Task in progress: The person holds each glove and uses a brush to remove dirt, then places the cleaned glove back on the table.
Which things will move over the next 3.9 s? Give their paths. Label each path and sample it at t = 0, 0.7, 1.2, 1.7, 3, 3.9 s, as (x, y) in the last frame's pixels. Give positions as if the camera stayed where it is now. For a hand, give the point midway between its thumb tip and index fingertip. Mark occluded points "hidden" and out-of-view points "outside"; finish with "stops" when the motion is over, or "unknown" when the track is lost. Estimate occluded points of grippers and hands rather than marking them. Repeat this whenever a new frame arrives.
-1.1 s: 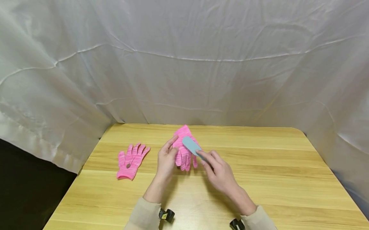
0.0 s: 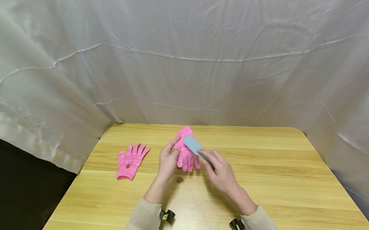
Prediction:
pink knit glove: (186, 149) (185, 149) (183, 148) (182, 148) (181, 146) (168, 138)
light blue brush: (198, 150) (197, 152) (197, 152) (202, 149) (199, 151) (206, 147)
left hand: (181, 142) (179, 142) (177, 142) (176, 142) (173, 140) (161, 135)
right hand: (202, 157) (201, 157) (201, 157) (205, 154) (203, 156) (209, 151)

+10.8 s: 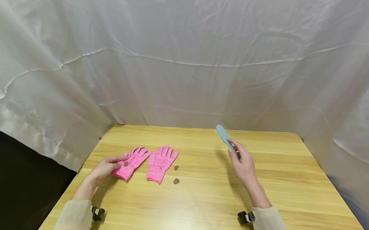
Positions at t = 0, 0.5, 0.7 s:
pink knit glove: (130, 163) (131, 153) (136, 147)
left hand: (125, 161) (128, 149) (133, 144)

